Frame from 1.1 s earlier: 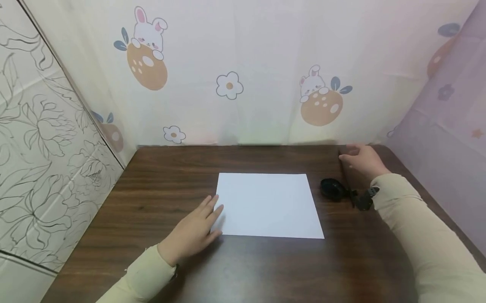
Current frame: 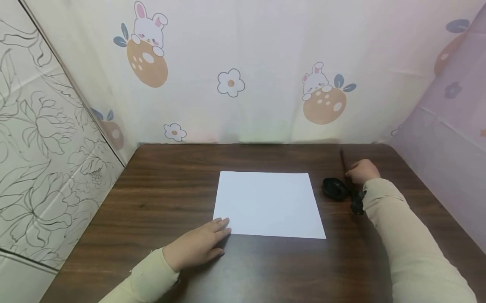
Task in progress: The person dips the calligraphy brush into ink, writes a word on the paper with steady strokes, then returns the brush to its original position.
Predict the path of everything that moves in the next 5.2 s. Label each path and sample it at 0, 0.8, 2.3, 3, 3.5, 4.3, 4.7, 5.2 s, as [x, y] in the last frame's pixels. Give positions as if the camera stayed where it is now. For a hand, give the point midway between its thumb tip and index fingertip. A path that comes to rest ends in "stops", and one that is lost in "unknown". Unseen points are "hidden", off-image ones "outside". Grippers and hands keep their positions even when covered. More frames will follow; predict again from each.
dark calligraphy brush: [348, 177] [355, 158] [354, 143] [345, 151] [343, 152] [357, 139] [345, 131] [302, 129]
right hand: [359, 173] [367, 151] [364, 139] [353, 152] [350, 153] [362, 138] [350, 132] [305, 132]

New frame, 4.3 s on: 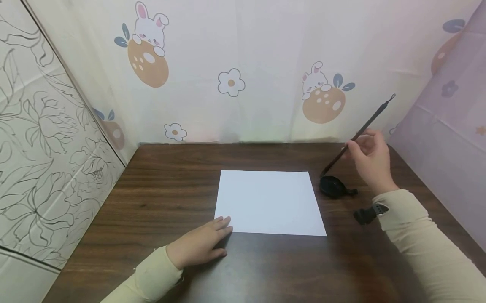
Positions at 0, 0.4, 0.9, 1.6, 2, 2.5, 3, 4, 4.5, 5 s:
dark calligraphy brush: [357, 136] [346, 129] [302, 127] [262, 134] [247, 143] [240, 149] [235, 152] [232, 160] [232, 163] [239, 151]
right hand: [361, 137] [349, 130] [306, 131] [267, 136] [252, 145] [244, 152] [239, 154] [238, 161] [238, 164] [244, 153]

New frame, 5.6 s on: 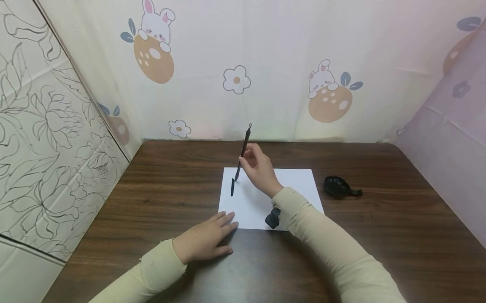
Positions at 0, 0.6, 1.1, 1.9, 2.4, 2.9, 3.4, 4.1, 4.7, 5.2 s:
dark calligraphy brush: [243, 153] [245, 156] [248, 155] [249, 152] [250, 150] [256, 145] [256, 150] [256, 154] [257, 158] [262, 154]
right hand: [247, 155] [251, 158] [254, 156] [255, 152] [255, 150] [260, 147] [261, 152] [261, 156] [263, 160] [268, 155]

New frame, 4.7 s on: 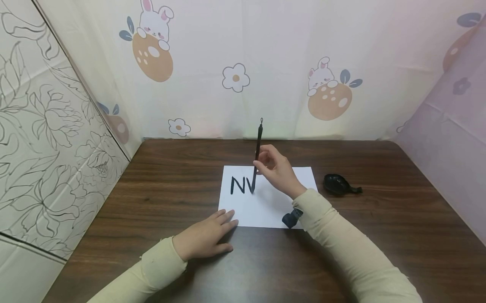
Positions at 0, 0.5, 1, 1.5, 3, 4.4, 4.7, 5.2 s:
dark calligraphy brush: [257, 156] [262, 152] [262, 151] [264, 147] [264, 150] [265, 155] [267, 154] [278, 145]
right hand: [262, 158] [267, 153] [267, 152] [269, 148] [270, 152] [270, 158] [272, 156] [282, 147]

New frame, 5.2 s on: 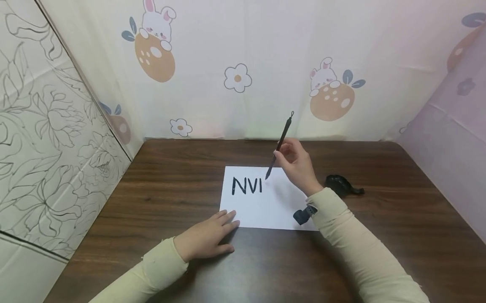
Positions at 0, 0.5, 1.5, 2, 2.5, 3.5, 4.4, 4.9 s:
dark calligraphy brush: [279, 146] [279, 147] [275, 152] [275, 153] [277, 151] [281, 148] [276, 152] [272, 154]
right hand: [284, 148] [284, 150] [281, 154] [281, 156] [283, 152] [286, 151] [282, 155] [278, 156]

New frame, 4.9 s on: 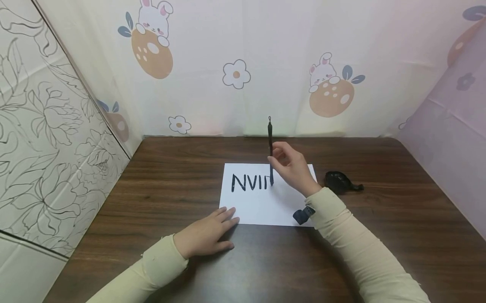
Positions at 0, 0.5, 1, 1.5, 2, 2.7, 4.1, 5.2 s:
dark calligraphy brush: [271, 151] [266, 154] [285, 143] [297, 141] [293, 144] [291, 148] stops
right hand: [277, 153] [273, 156] [290, 145] [302, 143] [297, 147] [296, 149] [300, 149] [301, 151]

